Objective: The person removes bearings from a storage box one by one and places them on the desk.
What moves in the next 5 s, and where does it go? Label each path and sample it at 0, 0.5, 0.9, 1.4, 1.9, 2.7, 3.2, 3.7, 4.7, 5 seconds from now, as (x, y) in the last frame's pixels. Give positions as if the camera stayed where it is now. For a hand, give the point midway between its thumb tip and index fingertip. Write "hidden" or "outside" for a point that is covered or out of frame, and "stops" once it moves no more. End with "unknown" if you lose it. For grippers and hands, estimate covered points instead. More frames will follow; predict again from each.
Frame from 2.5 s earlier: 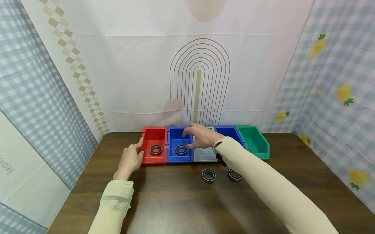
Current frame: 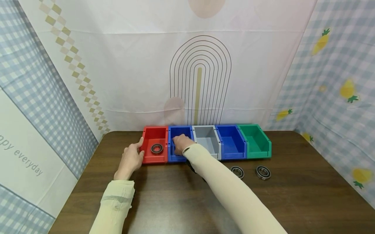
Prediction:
left hand: (145, 144) (145, 144) (144, 145) (145, 144) (145, 143) (157, 139) (165, 140) (163, 144) (163, 150) (164, 148)
right hand: (176, 146) (179, 142) (210, 135) (243, 130) (262, 133) (266, 137) stops

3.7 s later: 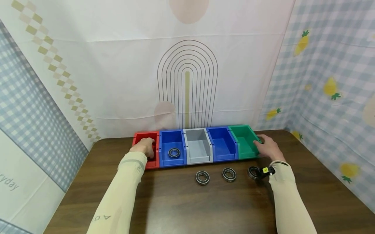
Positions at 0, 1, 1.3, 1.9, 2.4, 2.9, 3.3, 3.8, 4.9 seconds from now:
black and silver ball bearing: hidden hidden (152, 150) (149, 151) (150, 154) (145, 166) (143, 175) (145, 184) (143, 186)
left hand: (155, 149) (155, 155) (156, 153) (154, 153) (154, 158) (149, 170) (147, 181) (148, 188) (159, 171)

